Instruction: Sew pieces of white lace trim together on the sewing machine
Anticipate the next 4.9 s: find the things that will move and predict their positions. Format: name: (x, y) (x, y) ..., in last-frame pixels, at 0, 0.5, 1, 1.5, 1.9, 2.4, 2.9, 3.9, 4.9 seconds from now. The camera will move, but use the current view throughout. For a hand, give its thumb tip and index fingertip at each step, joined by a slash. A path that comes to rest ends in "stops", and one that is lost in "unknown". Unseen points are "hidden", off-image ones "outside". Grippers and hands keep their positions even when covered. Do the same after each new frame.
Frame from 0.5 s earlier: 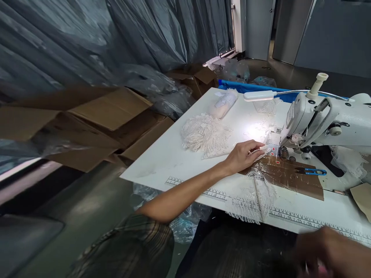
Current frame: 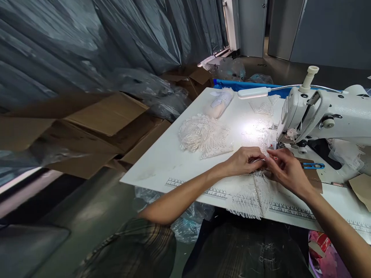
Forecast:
white fringed lace piece: (262, 157) (263, 156) (262, 158) (262, 152) (259, 156) (264, 138) (262, 135) (261, 135) (261, 122)
left hand: (263, 160)/(265, 164) (268, 162)/(268, 159) (268, 143)/(271, 145) (261, 149)/(259, 146) (259, 145)/(256, 142) (273, 151)/(277, 147) (272, 152)/(278, 147) (271, 152)/(274, 156) (267, 172)/(253, 174)
right hand: (266, 158)/(264, 155) (295, 212)/(295, 214) (273, 169)/(263, 157) (276, 166)/(269, 157) (272, 170)/(267, 161) (277, 168)/(271, 160) (280, 161)/(274, 153) (280, 162)/(276, 152) unknown

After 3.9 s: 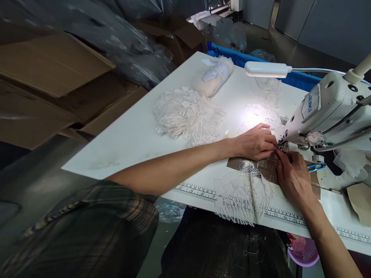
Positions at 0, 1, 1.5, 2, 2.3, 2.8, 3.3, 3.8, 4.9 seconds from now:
white fringed lace piece: (264, 127) (266, 112) stops
white fringed lace piece: (243, 198) (245, 200) (261, 156) (268, 141) (267, 147) (266, 149) (266, 151) (266, 151) (267, 154)
left hand: (272, 149)/(274, 153) (267, 174)/(249, 173) (268, 147)/(272, 146) (267, 157)/(268, 162) (268, 159)/(269, 159) (272, 160)/(272, 149) (270, 162)/(272, 151) (273, 160)/(272, 149) (273, 165)/(274, 151)

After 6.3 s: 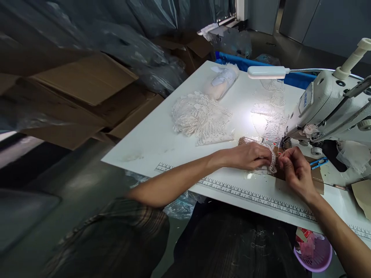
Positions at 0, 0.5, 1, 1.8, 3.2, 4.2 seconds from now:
white fringed lace piece: (271, 158) (268, 157) (268, 154) (267, 156) (265, 166) (268, 163)
left hand: (271, 162)/(270, 166) (270, 161)/(272, 165) (271, 165)/(272, 167) (271, 167)/(273, 168) (274, 157)/(272, 156) (277, 152)/(274, 149)
right hand: (282, 157)/(284, 164) (274, 163)/(273, 162) (278, 152)/(279, 158) (275, 159)/(278, 164) (269, 167)/(271, 154) (274, 159)/(275, 162)

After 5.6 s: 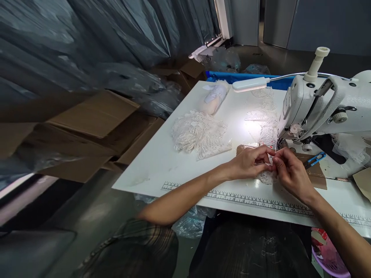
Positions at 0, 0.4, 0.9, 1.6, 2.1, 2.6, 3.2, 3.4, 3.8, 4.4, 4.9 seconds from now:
white fringed lace piece: (267, 171) (270, 172) (265, 169) (265, 179) (259, 182) (256, 178) (255, 180) (255, 180) (256, 180) (258, 178) (258, 182)
left hand: (272, 167)/(274, 158) (274, 170)/(276, 149) (270, 150)/(267, 142) (277, 168)/(274, 170) (271, 171)/(267, 175) (274, 165)/(272, 167) (273, 164)/(271, 166) (272, 164)/(271, 166) (271, 169)/(272, 171) (273, 167)/(273, 169) (273, 174)/(277, 171)
right hand: (275, 160)/(277, 166) (286, 188)/(287, 175) (267, 174)/(269, 167) (276, 171)/(276, 169) (268, 163)/(270, 171) (274, 159)/(277, 165) (276, 168)/(275, 167) (276, 163)/(276, 167) (280, 160)/(282, 167) (302, 168)/(304, 165) (279, 160)/(281, 165)

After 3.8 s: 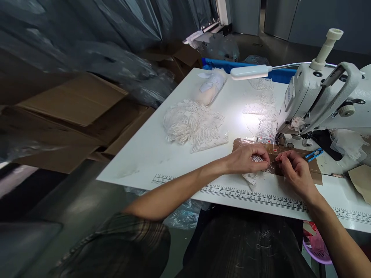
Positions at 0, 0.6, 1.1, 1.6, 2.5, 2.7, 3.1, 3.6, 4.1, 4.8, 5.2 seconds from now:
white fringed lace piece: (253, 175) (255, 173) (254, 177) (254, 171) (261, 165) (262, 170) (265, 146) (268, 152) (268, 152) (255, 156) (255, 155)
left hand: (268, 164)/(269, 166) (270, 162)/(270, 164) (270, 169)/(274, 166) (266, 158)/(268, 158) (259, 161)/(260, 156) (265, 159)/(264, 154) (259, 140)/(270, 137) (268, 154)/(270, 155) (269, 147)/(267, 144) (268, 138)/(261, 136) (274, 124)/(275, 127)
right hand: (278, 155)/(279, 162) (299, 164)/(302, 161) (277, 155)/(279, 160) (304, 241)/(293, 223) (288, 159)/(279, 154) (274, 171)/(270, 166) (282, 150)/(278, 152) (270, 161)/(272, 161) (283, 145)/(281, 152) (272, 176)/(266, 160) (287, 166)/(286, 157)

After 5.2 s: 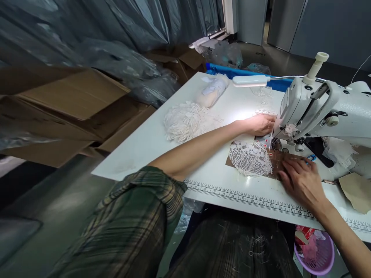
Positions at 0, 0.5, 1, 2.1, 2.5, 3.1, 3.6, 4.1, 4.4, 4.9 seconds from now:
white fringed lace piece: (251, 158) (256, 162) (259, 158) (262, 153) (262, 152) (264, 149) (263, 152) (264, 143) stops
left hand: (271, 129)/(271, 133) (264, 159)/(261, 155) (264, 159)/(267, 147) (265, 160)/(265, 163) (265, 161)/(264, 163) (265, 159)/(265, 154) (263, 155)/(266, 154) (264, 152)/(268, 151) stops
right hand: (281, 170)/(280, 162) (270, 171)/(270, 172) (272, 158)/(272, 162) (276, 161)/(268, 154) (276, 166)/(265, 160) (275, 167)/(264, 160) (274, 167)/(265, 159) (274, 165)/(264, 156) stops

